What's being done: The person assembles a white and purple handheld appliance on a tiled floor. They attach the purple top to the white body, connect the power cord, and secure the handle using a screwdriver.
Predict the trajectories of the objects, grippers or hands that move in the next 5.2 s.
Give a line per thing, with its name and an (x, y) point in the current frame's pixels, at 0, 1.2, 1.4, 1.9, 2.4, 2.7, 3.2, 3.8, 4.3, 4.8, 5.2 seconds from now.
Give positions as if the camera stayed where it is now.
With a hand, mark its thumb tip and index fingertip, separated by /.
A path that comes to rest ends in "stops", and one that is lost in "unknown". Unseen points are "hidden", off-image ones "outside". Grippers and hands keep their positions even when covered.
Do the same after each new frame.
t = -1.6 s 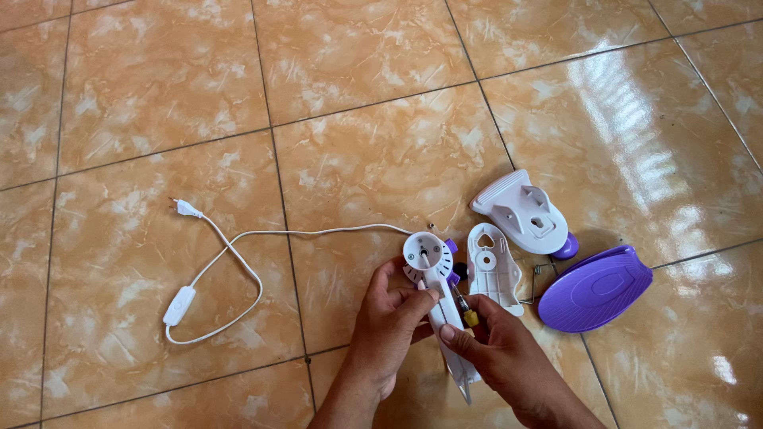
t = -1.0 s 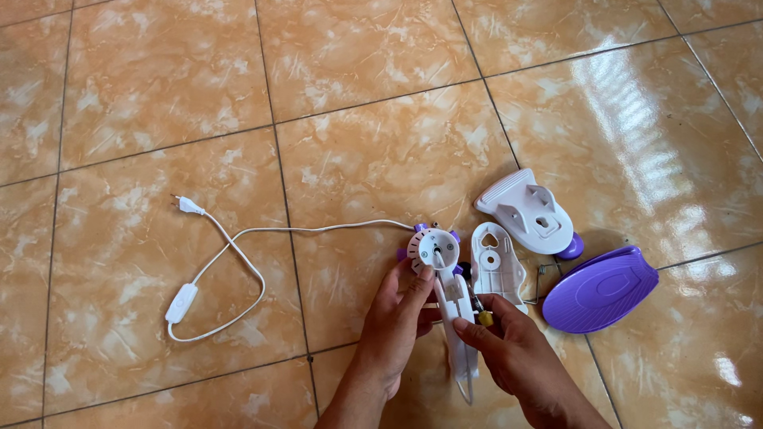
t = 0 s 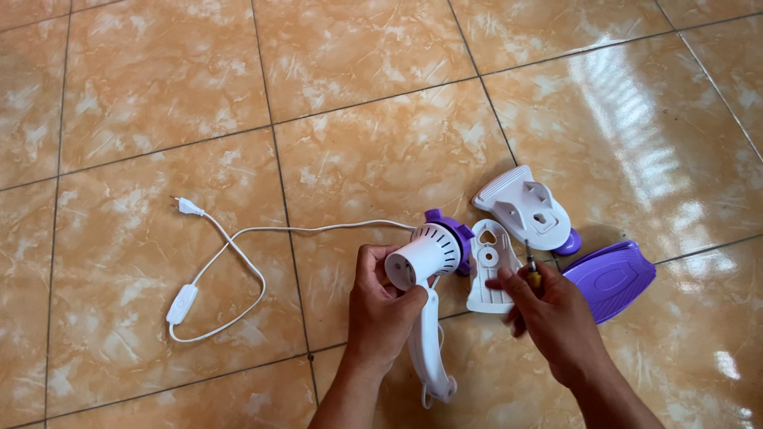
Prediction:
white and purple fan motor body with arm: (427, 256) (477, 296) (476, 294) (471, 300) (455, 274) (464, 282) (457, 285) (446, 287) (451, 274) (481, 260) (516, 271)
yellow-handled screwdriver: (533, 275) (611, 271) (611, 279) (609, 279) (595, 279) (587, 267) (582, 309) (542, 347) (572, 305) (570, 261) (561, 256)
left hand: (422, 286)/(404, 248) (479, 331)/(456, 271) (473, 333)/(454, 273) (460, 336)/(444, 272) (438, 302)/(424, 250) (457, 312)/(437, 258) (433, 301)/(420, 246) (418, 291)/(421, 243) (420, 283)/(419, 240) (493, 302)/(454, 244) (556, 340)/(512, 249)
right hand: (501, 267)/(492, 283) (536, 320)/(580, 287) (539, 341)/(584, 298) (540, 346)/(543, 244) (531, 299)/(556, 278) (540, 295)/(533, 238) (497, 356)/(537, 277) (509, 346)/(537, 341) (502, 331)/(522, 277) (533, 263)/(539, 265) (548, 264)/(531, 235)

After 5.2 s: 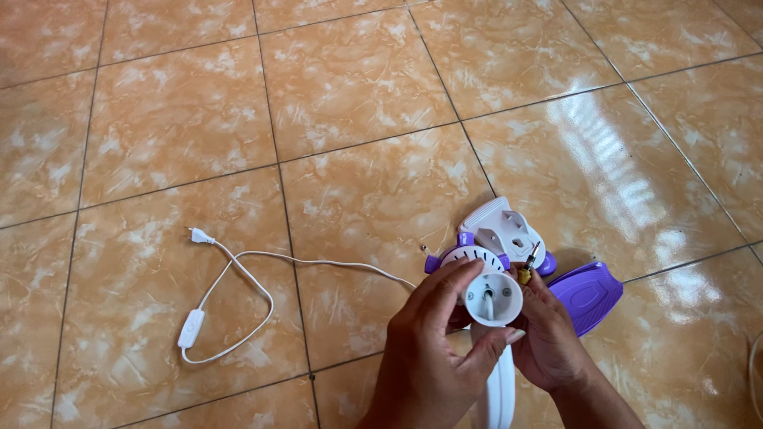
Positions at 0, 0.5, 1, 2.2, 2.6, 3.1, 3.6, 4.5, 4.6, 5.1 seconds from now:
white and purple fan motor body with arm: (484, 284) (486, 287) (487, 292) (468, 311) (462, 321) (466, 317) (462, 318) (469, 279) (462, 284) (455, 298)
yellow-handled screwdriver: (525, 273) (526, 273) (531, 276) (487, 290) (484, 294) (489, 293) (490, 292) (543, 274) (539, 278) (542, 288)
left hand: (514, 335)/(476, 260) (511, 336)/(474, 266) (452, 316)/(468, 266) (449, 342)/(456, 279) (439, 361)/(444, 295) (446, 356)/(448, 294) (445, 352)/(446, 294) (383, 268)/(417, 278) (390, 265)/(420, 278) (452, 311)/(440, 257)
right hand: (513, 279)/(499, 255) (513, 278)/(503, 256) (513, 278)/(501, 262) (467, 307)/(452, 292) (469, 306)/(453, 288) (473, 302)/(452, 288) (475, 300)/(451, 283) (504, 283)/(515, 284) (488, 286)/(514, 289) (488, 309)/(519, 300)

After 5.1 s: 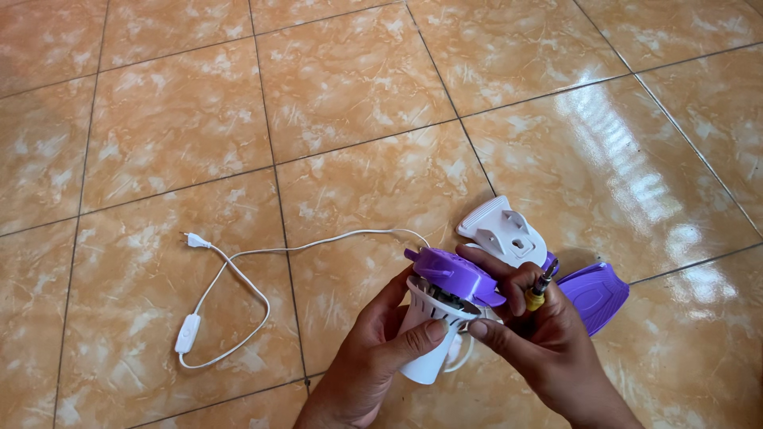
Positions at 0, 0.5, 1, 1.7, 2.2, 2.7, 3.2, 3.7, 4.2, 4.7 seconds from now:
white and purple fan motor body with arm: (438, 312) (436, 338) (383, 369) (337, 354) (341, 329) (365, 313) stops
yellow-handled screwdriver: (535, 297) (527, 283) (526, 295) (445, 380) (439, 361) (440, 352) (459, 342) (596, 359) (622, 372) (676, 344)
white power cord with switch and plug: (187, 334) (187, 334) (187, 334) (187, 334) (187, 334) (187, 334) (237, 309) (423, 363) (538, 400) (584, 330)
left hand: (439, 324)/(431, 264) (446, 343)/(447, 276) (383, 302)/(401, 269) (360, 309)/(364, 289) (366, 304)/(364, 286) (237, 291)/(229, 276) (240, 309)/(246, 295) (423, 371)/(426, 302) (511, 416)/(514, 337) (397, 307)/(424, 339)
right hand: (479, 320)/(512, 309) (508, 311)/(513, 299) (493, 313)/(482, 290) (433, 402)/(439, 369) (431, 374)/(436, 348) (433, 369)/(446, 351) (439, 342)/(449, 321) (538, 348)/(552, 366) (564, 349)/(545, 353) (628, 320)/(614, 300)

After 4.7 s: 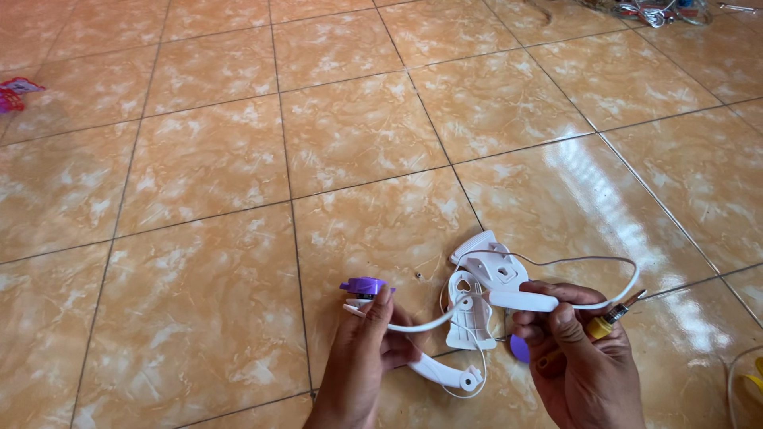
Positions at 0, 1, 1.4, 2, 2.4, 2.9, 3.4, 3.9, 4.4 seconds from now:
yellow-handled screwdriver: (600, 325) (532, 320) (544, 319) (545, 312) (545, 313) (540, 326) (540, 331) (495, 352) (495, 355)
white power cord with switch and plug: (522, 302) (480, 313) (494, 303) (495, 300) (497, 304) (490, 311) (482, 314) (454, 323) (454, 323)
left hand: (387, 291)/(408, 320) (469, 334)/(460, 297) (458, 327)/(458, 296) (447, 332)/(464, 312) (460, 336)/(463, 318) (467, 341)/(461, 304) (453, 338)/(452, 303) (448, 331)/(453, 300) (453, 340)/(452, 299)
right hand: (566, 308)/(556, 294) (489, 330)/(481, 307) (501, 319)/(494, 305) (523, 316)/(490, 297) (523, 309)/(486, 292) (514, 320)/(487, 304) (496, 332)/(481, 307) (467, 349)/(461, 301) (474, 351)/(463, 306)

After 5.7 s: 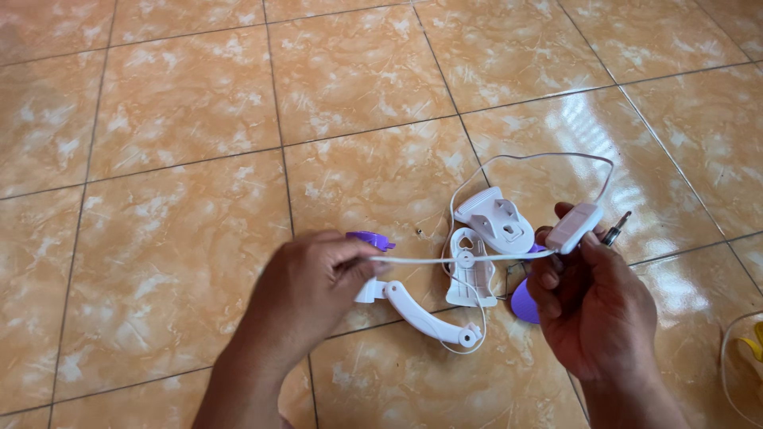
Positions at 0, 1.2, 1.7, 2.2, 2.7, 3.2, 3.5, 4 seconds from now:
white and purple fan motor body with arm: (370, 274) (370, 274) (370, 274) (370, 274) (370, 274) (370, 274) (370, 274) (386, 264)
yellow-handled screwdriver: (608, 240) (431, 205) (515, 254) (563, 302) outside (589, 293) (464, 285) (430, 300)
white power cord with switch and plug: (573, 228) (376, 215) (309, 224) (367, 224) stops
left hand: (386, 265)/(382, 254) (306, 237)/(265, 207) (314, 264)/(304, 232) (333, 325)/(352, 292) (218, 377)/(283, 302) (316, 259)/(343, 250) (387, 293)/(394, 301) (377, 272)/(404, 294)
right hand: (592, 236)/(564, 210) (410, 215)/(406, 215) (499, 257)/(486, 263) (551, 299)/(530, 279) outside/(721, 306) (578, 304)/(545, 286) (443, 304)/(469, 290) (421, 331)/(433, 301)

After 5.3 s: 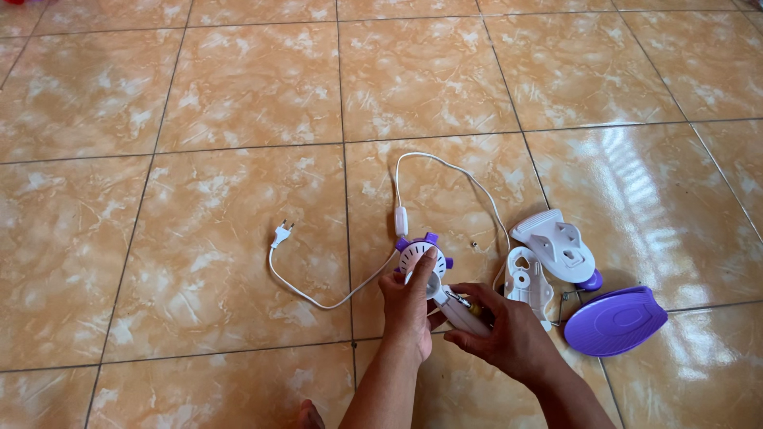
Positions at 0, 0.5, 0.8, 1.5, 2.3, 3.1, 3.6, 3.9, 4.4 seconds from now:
white and purple fan motor body with arm: (423, 269) (436, 265) (437, 265) (458, 265) (419, 331) (376, 294) (372, 288) (382, 284) (408, 288)
yellow-handled screwdriver: (470, 306) (483, 291) (481, 290) (519, 278) (486, 297) (561, 275) (595, 270) (619, 266) (667, 258)
left hand: (431, 254)/(408, 270) (435, 263)/(434, 264) (438, 267)/(410, 257) (445, 286)/(446, 243) (457, 320)/(453, 285) (400, 263)/(388, 237) (386, 253)/(370, 229) (388, 252)/(373, 227) (417, 248)/(395, 220)
right hand: (447, 336)/(456, 284) (465, 313)/(473, 280) (462, 313)/(474, 281) (512, 291)/(495, 279) (477, 317)/(459, 307) (540, 264)/(539, 259) (473, 267)/(473, 247) (470, 263)/(477, 234) (618, 249)/(607, 245)

